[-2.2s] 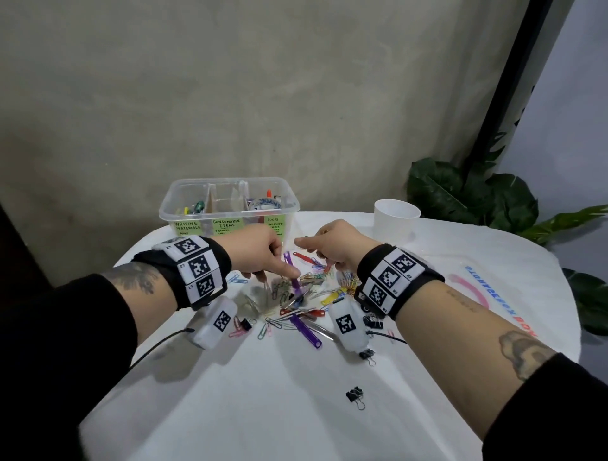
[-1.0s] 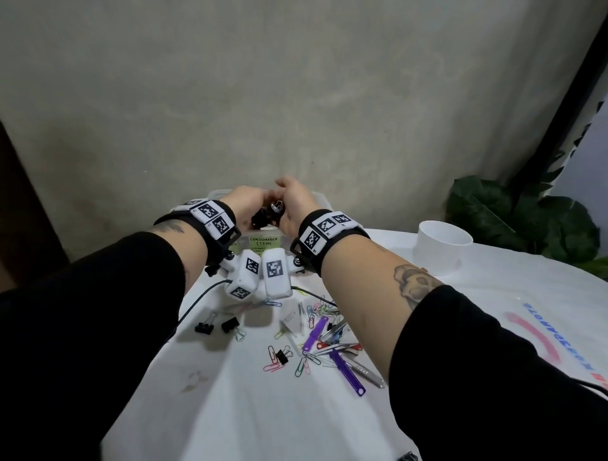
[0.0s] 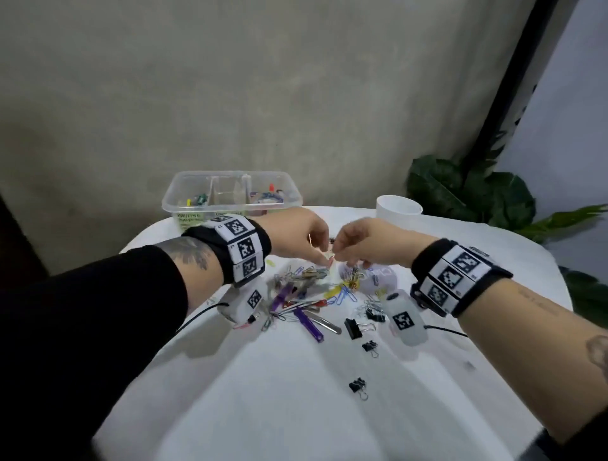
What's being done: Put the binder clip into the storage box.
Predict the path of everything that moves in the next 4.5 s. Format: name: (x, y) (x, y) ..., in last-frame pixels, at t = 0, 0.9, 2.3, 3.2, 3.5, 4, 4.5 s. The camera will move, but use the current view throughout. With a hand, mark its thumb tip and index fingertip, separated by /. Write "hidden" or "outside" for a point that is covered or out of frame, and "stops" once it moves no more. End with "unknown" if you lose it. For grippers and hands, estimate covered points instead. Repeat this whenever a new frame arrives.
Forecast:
large black binder clip: (353, 329) hidden (320, 297) (229, 182) hidden hidden hidden
left hand: (329, 262)/(323, 253) (374, 314)/(363, 316) (334, 289)/(336, 303) (236, 168)/(239, 168) (258, 182)/(239, 200) (257, 189)/(246, 196) (210, 299)/(197, 274)
right hand: (339, 259)/(339, 255) (381, 309)/(377, 304) (373, 315)/(376, 316) (260, 176)/(263, 181) (259, 193)/(265, 205) (259, 195)/(263, 194) (257, 326)/(253, 308)

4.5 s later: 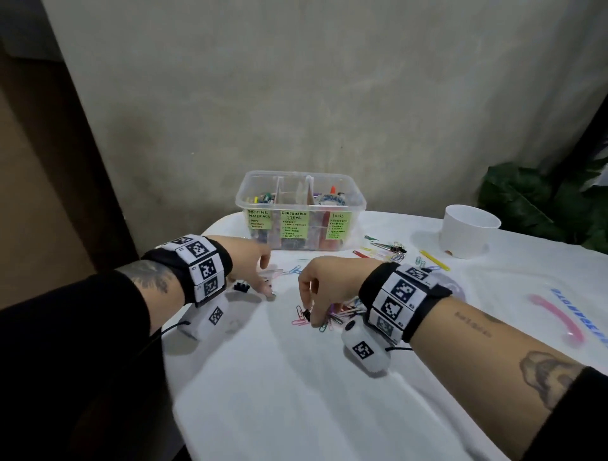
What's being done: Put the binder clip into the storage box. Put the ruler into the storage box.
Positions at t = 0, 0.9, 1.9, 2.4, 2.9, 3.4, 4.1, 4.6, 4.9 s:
black binder clip: (272, 287) (284, 289) hidden hidden hidden (363, 225) hidden hidden hidden
small black binder clip: (307, 315) hidden hidden (476, 253) (461, 251) hidden hidden hidden hidden
small black binder clip: (395, 249) hidden (409, 229) (475, 229) (460, 243) hidden hidden hidden hidden
left hand: (271, 293)/(261, 267) (290, 299)/(284, 287) (386, 247)/(380, 254) (439, 273)/(428, 263) (426, 238)/(430, 244) (373, 207)/(377, 217) (323, 186)/(311, 206) (353, 294)/(368, 287) (367, 305)/(366, 287)
right hand: (315, 325)/(312, 306) (355, 251)/(365, 251) (414, 231)/(414, 232) (474, 231)/(472, 233) (466, 223)/(458, 229) (397, 166)/(386, 188) (346, 223)/(332, 202) (376, 321)/(373, 302) (377, 327)/(374, 309)

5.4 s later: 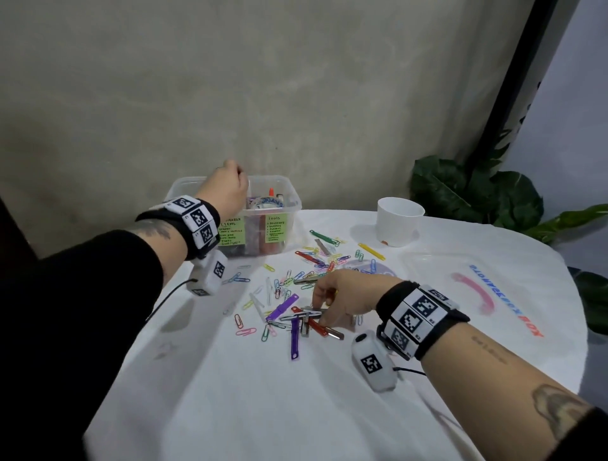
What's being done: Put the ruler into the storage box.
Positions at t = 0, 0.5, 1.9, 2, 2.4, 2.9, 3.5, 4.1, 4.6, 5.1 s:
purple paper fastener strip: (295, 338) (295, 338) (295, 338) (285, 354) (283, 315) (280, 273) (285, 285) (270, 274) (208, 262) (257, 280)
purple paper fastener strip: (282, 307) (282, 307) (282, 307) (282, 307) (282, 307) (282, 307) (276, 301) (269, 295) hidden hidden
silver metal fastener strip: (333, 333) (333, 333) (333, 333) (333, 333) hidden hidden hidden hidden (312, 268) hidden
red paper fastener strip: (316, 326) (316, 326) hidden hidden hidden hidden hidden hidden (311, 297) hidden
left hand: (243, 170)/(242, 178) (278, 221)/(279, 216) (314, 350)/(279, 334) (308, 359)/(275, 332) (297, 322)/(277, 331) (275, 276)/(276, 278) (297, 319)/(280, 303) (271, 282)/(266, 300) (217, 252)/(215, 246) (253, 316)/(260, 303)
right hand: (321, 321)/(316, 308) (330, 312)/(327, 311) (338, 323)/(340, 314) (340, 312)/(336, 313) (325, 317)/(333, 320) (304, 288)/(312, 292) (317, 320)/(306, 314) (297, 329)/(305, 327) (296, 259)/(301, 259) (267, 289)/(286, 277)

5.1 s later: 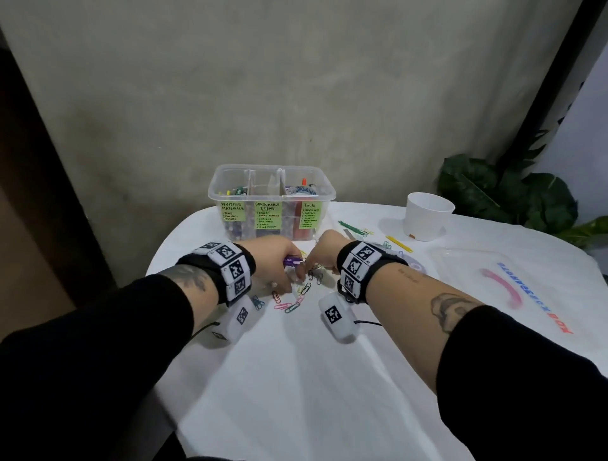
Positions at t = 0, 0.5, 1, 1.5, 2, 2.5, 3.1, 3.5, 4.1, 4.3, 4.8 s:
purple paper fastener strip: (293, 261) (289, 250) (270, 258) (295, 265) (320, 272) (312, 265) (338, 256) (375, 205) (359, 213) (353, 215) (341, 221)
red paper fastener strip: hidden hidden hidden (340, 270) (368, 271) hidden hidden hidden hidden hidden hidden
yellow paper fastener strip: (399, 244) (399, 244) (399, 244) (399, 244) (399, 244) (399, 244) (399, 244) (399, 244) (390, 243) (384, 216) hidden
left hand: (289, 293)/(296, 281) (300, 260)/(292, 263) (277, 246)/(284, 242) (317, 222)/(322, 246) (332, 223)/(334, 243) (305, 228)/(315, 244) (363, 204)/(360, 229) (374, 206)/(368, 209) (355, 233)/(349, 233) (350, 225)/(346, 228) (335, 231)/(341, 230)
right hand: (302, 270)/(320, 260) (313, 254)/(320, 253) (306, 264)/(319, 261) (313, 248)/(314, 250) (321, 254)/(329, 260) (339, 238)/(331, 241) (348, 205)/(348, 216) (395, 227)/(394, 223) (397, 246)/(402, 243) (387, 223)/(389, 223) (348, 240)/(359, 234)

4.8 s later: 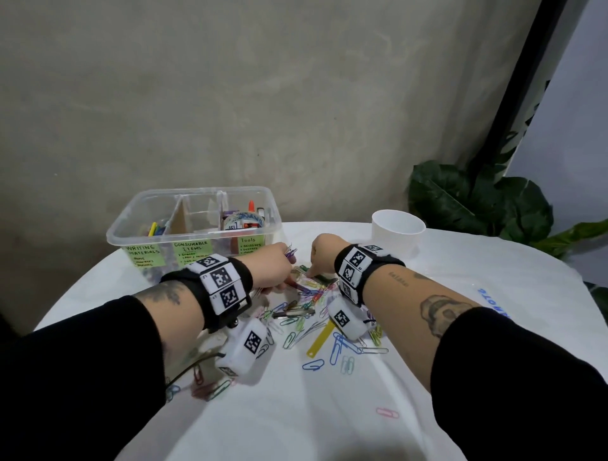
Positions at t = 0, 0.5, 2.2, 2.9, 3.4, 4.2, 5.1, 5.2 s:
purple paper fastener strip: (290, 256) (298, 285) (287, 296) (242, 253) (309, 297) (263, 265) hidden hidden
yellow paper fastener strip: (321, 338) (321, 338) (321, 338) (321, 338) (321, 338) (312, 350) (227, 340) (215, 338)
left hand: (284, 269)/(292, 266) (307, 315)/(298, 303) (287, 310)/(278, 311) (274, 249)/(253, 273) (324, 322)/(306, 319) (279, 278)/(282, 286) (203, 257)/(206, 300) (196, 261)/(193, 299)
right hand: (304, 274)/(318, 265) (325, 255)/(331, 266) (300, 279)/(303, 272) (278, 290)/(295, 279) (332, 271)/(334, 274) (320, 352)/(321, 339) (205, 287)/(203, 303) (192, 289)/(188, 303)

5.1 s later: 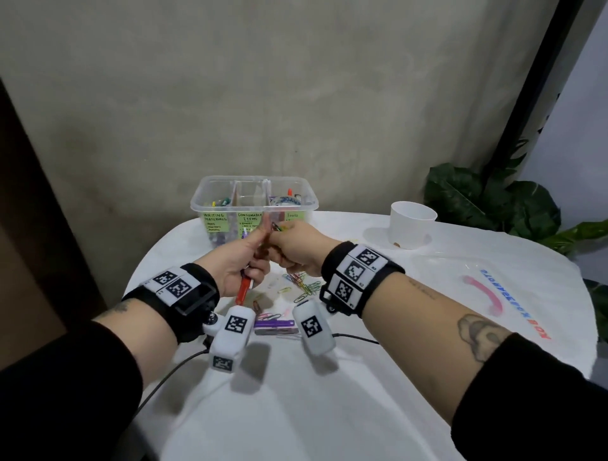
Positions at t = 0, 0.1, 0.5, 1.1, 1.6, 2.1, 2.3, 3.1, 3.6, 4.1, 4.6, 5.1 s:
purple paper fastener strip: (275, 324) (275, 324) (275, 324) (275, 324) (275, 324) (275, 324) (275, 324) (275, 324) (267, 325) (260, 327) hidden hidden
red paper fastener strip: (243, 289) (237, 290) (239, 304) (257, 317) (276, 330) (276, 330) (276, 330) (276, 330) (284, 319) (279, 292) (282, 305) (293, 278)
yellow paper fastener strip: (283, 278) (275, 275) (242, 265) (255, 287) (258, 285) (262, 283) (264, 282) hidden hidden hidden hidden hidden
left hand: (272, 215)/(272, 246) (266, 218)/(263, 245) (248, 249)/(254, 256) (250, 263)/(257, 278) (236, 249)/(242, 281) (268, 251)/(267, 279) (250, 261)/(267, 283) (287, 303)/(263, 303) (285, 343)/(276, 326) (288, 309)/(275, 309) (298, 342)/(279, 326) (313, 303)/(292, 303)
right hand: (269, 239)/(270, 248) (260, 240)/(259, 247) (249, 261)/(250, 265) (256, 266)/(269, 269) (271, 255)/(272, 281) (273, 287)/(264, 294) (273, 288)/(263, 291) (305, 332)/(309, 319) (299, 345)/(307, 326) (306, 321)/(305, 316) (297, 332)/(302, 333) (302, 287)/(309, 290)

